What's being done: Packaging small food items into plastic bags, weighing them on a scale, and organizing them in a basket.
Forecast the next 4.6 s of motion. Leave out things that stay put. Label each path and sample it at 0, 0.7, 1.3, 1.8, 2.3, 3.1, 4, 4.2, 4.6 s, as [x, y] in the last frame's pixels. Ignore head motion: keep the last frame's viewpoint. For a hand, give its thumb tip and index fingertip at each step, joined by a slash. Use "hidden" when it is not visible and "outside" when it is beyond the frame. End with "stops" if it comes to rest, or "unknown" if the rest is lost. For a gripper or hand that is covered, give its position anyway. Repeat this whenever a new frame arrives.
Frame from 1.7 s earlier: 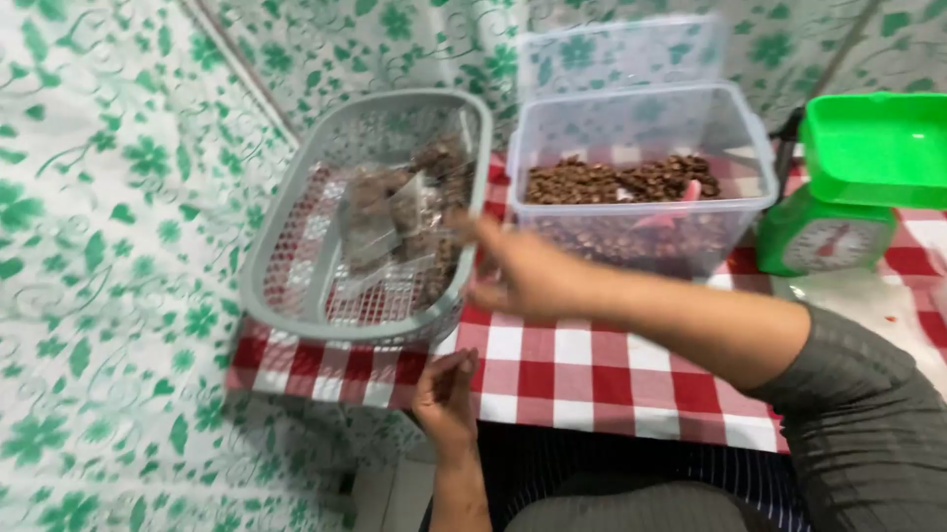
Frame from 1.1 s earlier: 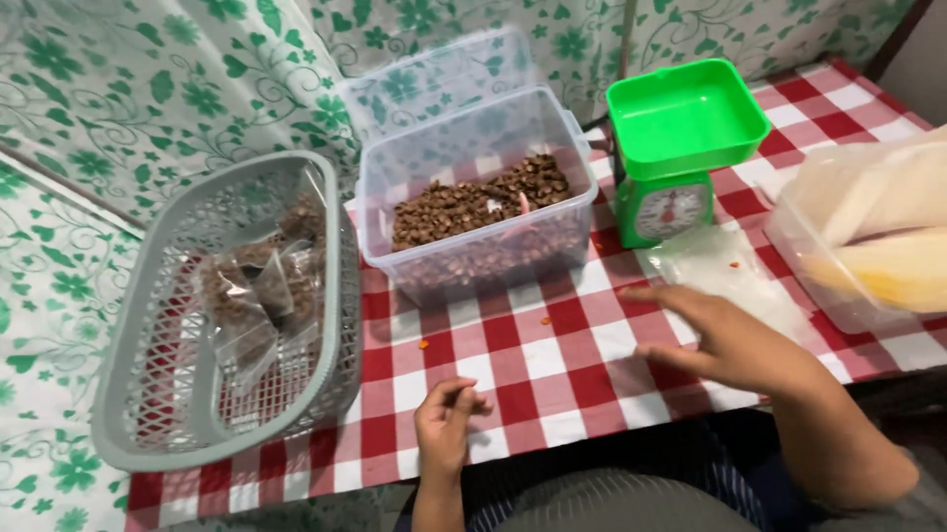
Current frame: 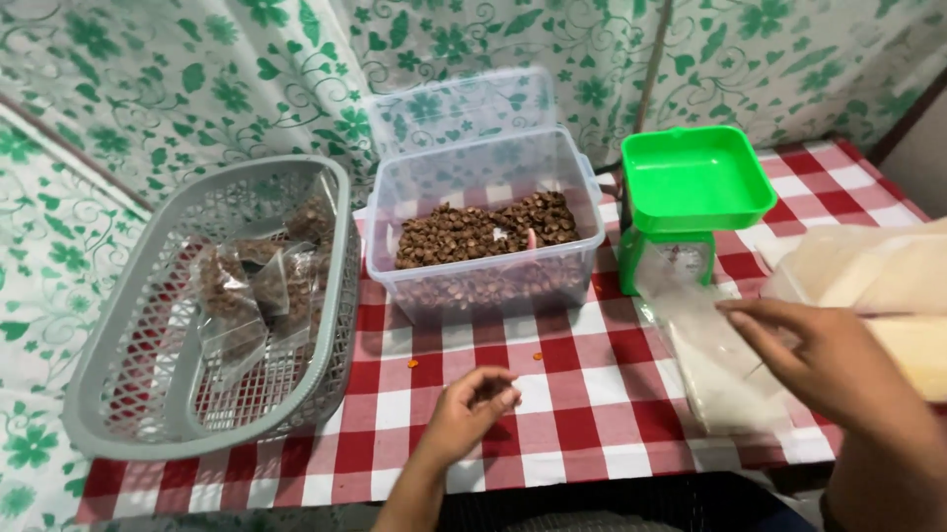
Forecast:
clear plastic zip bag: [692, 307] [466, 361] [492, 252] [466, 228] [387, 249] [474, 243] [469, 235] [470, 236] [504, 252]
left hand: [511, 394]/[515, 381] [493, 380]/[425, 294] [498, 282]/[423, 200] [388, 333]/[347, 179] [474, 323]/[346, 210] [526, 250]/[487, 209] [513, 243]/[521, 232] [515, 238]/[520, 228] [508, 247]/[472, 219]
right hand: [736, 328]/[721, 314] [504, 409]/[466, 345] [559, 253]/[536, 226] [554, 209]/[545, 182] [514, 234]/[515, 182] [513, 248]/[520, 215] [500, 276]/[510, 274] [498, 281]/[506, 264] [514, 289]/[503, 241]

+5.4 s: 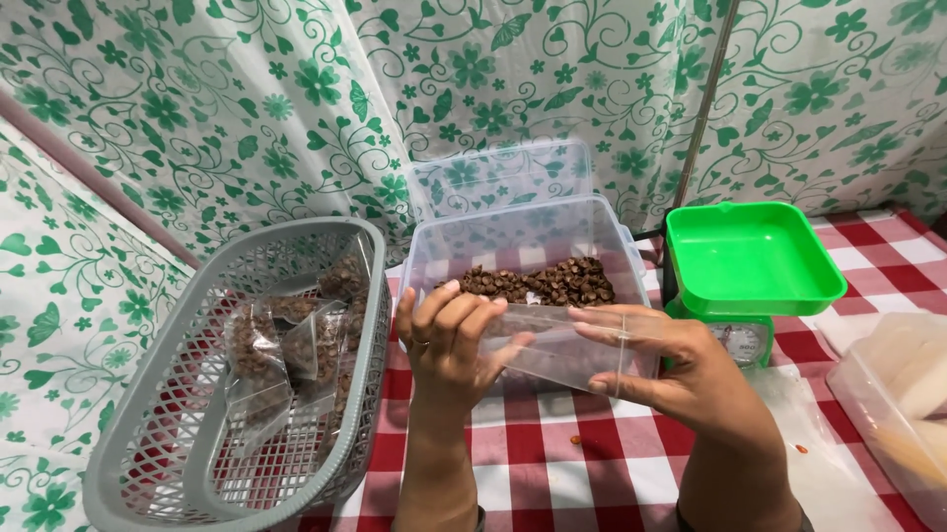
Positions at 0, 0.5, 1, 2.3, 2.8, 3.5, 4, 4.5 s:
clear plastic zip bag: [559, 346] [558, 321] [557, 321] [557, 327] [554, 334] [557, 328] stops
left hand: [531, 338]/[500, 302] [510, 359]/[451, 281] [456, 324]/[447, 289] [452, 321]/[447, 331] [439, 321]/[440, 322] [433, 328]/[439, 315] [441, 317]/[455, 307] [449, 313]/[458, 305]
right hand: [588, 383]/[575, 333] [596, 371]/[592, 320] [590, 366]/[584, 320] [599, 380]/[586, 319] [594, 385]/[579, 334] [604, 384]/[610, 330] [609, 366]/[603, 310] [608, 364]/[602, 313]

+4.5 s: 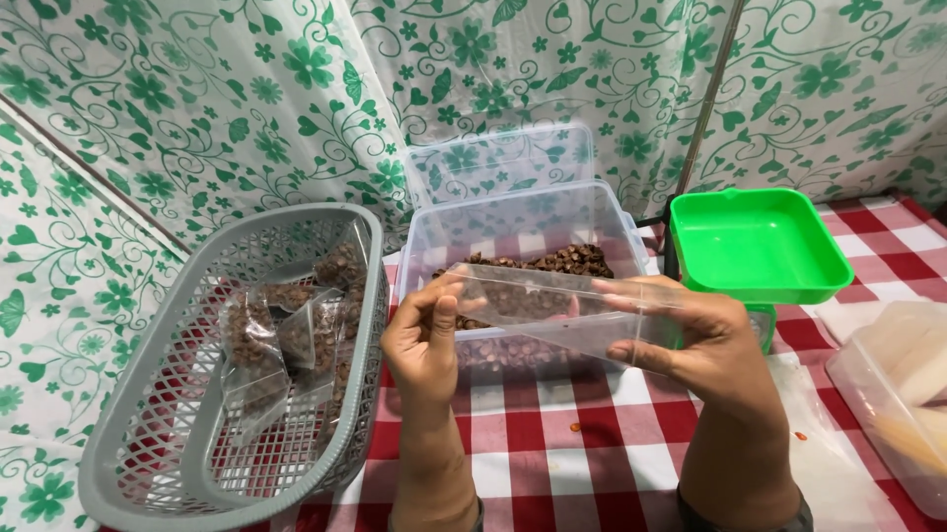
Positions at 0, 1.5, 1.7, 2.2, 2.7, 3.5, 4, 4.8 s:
clear plastic zip bag: [562, 310] [574, 309] [571, 309] [564, 313] [565, 312] [561, 313] [556, 303] [402, 350]
left hand: [451, 302]/[460, 293] [449, 321]/[461, 298] [451, 318]/[462, 299] [439, 315]/[445, 311] [443, 311]/[446, 309] [436, 311]/[443, 308] [448, 312]/[429, 280] [470, 352]/[373, 302]
right hand: [614, 354]/[608, 302] [628, 357]/[624, 301] [623, 358]/[618, 300] [611, 364]/[605, 310] [613, 364]/[606, 309] [605, 364]/[601, 307] [599, 359]/[604, 293] [660, 304]/[657, 293]

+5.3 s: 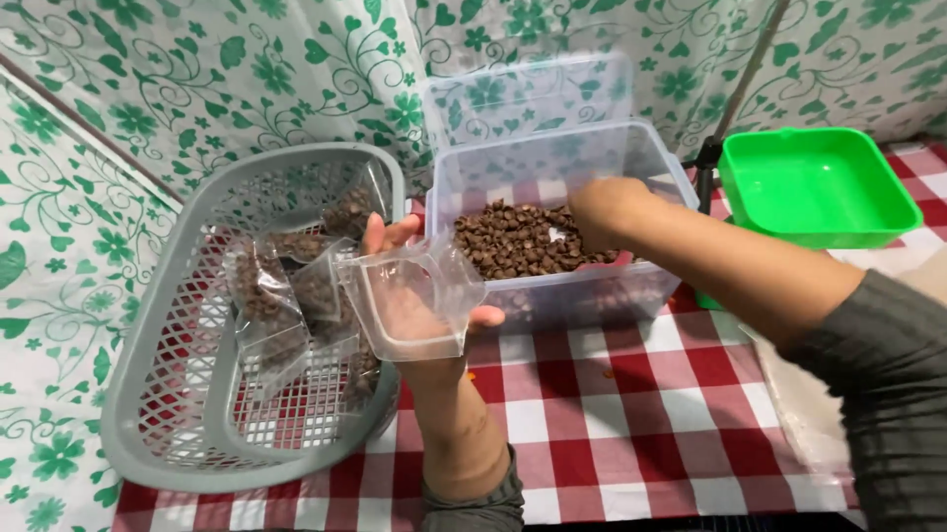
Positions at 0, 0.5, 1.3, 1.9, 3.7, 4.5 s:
clear plastic zip bag: [414, 300] [410, 282] [444, 263] [505, 259] [517, 213] [471, 242]
pink plastic scoop: [610, 262] [558, 209] [557, 242] [556, 215] [578, 71] [545, 245]
left hand: [520, 329]/[371, 222] [507, 308]/[375, 213] [530, 287]/[407, 202] [590, 284]/[474, 195] [567, 201]/[509, 162] [514, 234]/[454, 195]
right hand: [592, 243]/[594, 231] [593, 203]/[590, 201] [570, 244]/[554, 241] [587, 200]/[586, 206] [630, 56]/[627, 49] [562, 240]/[557, 241]

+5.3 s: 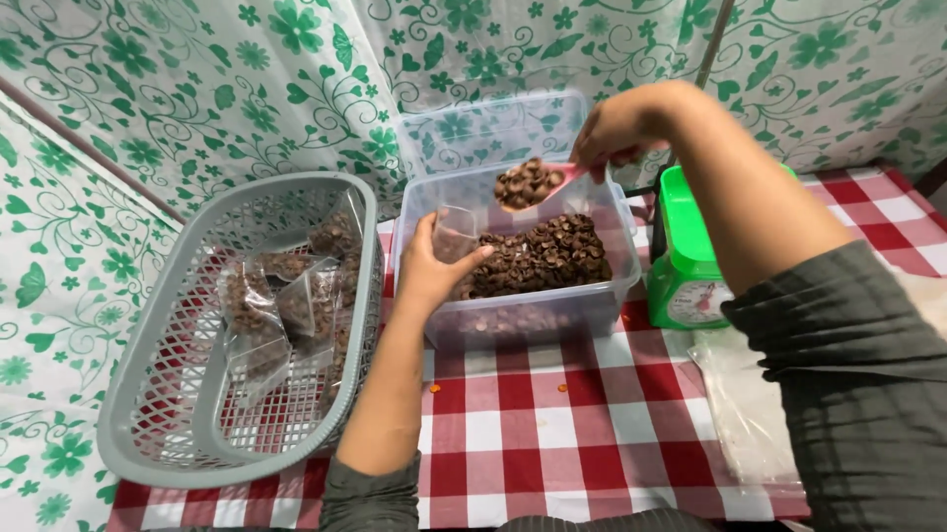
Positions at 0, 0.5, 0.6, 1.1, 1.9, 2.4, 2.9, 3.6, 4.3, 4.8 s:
clear plastic zip bag: [454, 244] [495, 232] [500, 223] [440, 234] [414, 247] [416, 243] [465, 237] [484, 225] [464, 231] [456, 235]
pink plastic scoop: [539, 183] [540, 185] [532, 186] [435, 131] [502, 268] [485, 245] [543, 180] [518, 158] [497, 76] [484, 68]
left hand: [493, 250]/[445, 213] [525, 251]/[484, 207] [521, 251]/[486, 209] [478, 226]/[443, 199] [450, 245]/[402, 222] [452, 245]/[406, 221] [496, 251]/[460, 216] [522, 239]/[486, 208] [492, 220]/[459, 202] [484, 215]/[452, 198]
right hand: [583, 165]/[577, 176] [585, 164]/[598, 173] [571, 161]/[579, 172] [462, 121]/[490, 147] [513, 280]/[523, 274] [523, 236]/[515, 237] [588, 161]/[586, 172] [550, 114]/[552, 126] [521, 115]/[511, 121] [510, 108]/[499, 103]

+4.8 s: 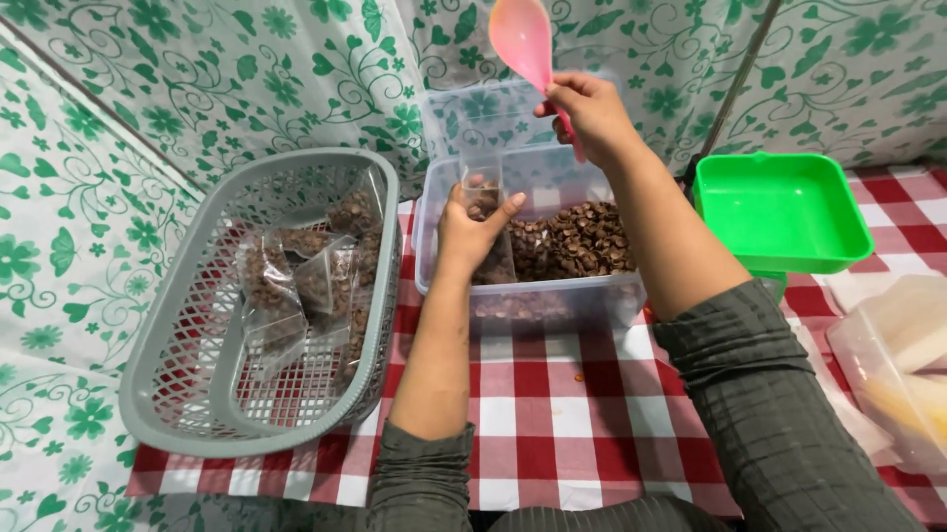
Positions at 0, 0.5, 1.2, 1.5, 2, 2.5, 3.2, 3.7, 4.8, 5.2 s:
clear plastic zip bag: [485, 219] [485, 217] [484, 224] [465, 197] [686, 217] [859, 154] [809, 207] [798, 202] [611, 404] [575, 437]
pink plastic scoop: [525, 44] outside [576, 211] [586, 281] stops
left hand: [519, 199]/[484, 180] [519, 200]/[485, 181] [527, 202]/[483, 183] [486, 162]/[453, 151] [729, 294]/[614, 147] [546, 401]/[509, 341] [489, 415]/[481, 391] [493, 424]/[485, 437] [542, 451]/[521, 388] [572, 430]/[567, 416]
right hand: [550, 88]/[538, 82] [562, 10]/[553, 14] [568, 273]/[559, 256] [564, 228]/[562, 200] [763, 149]/[780, 162] outside outside [940, 208]/outside [636, 393]/[626, 390] [583, 429]/[595, 403]

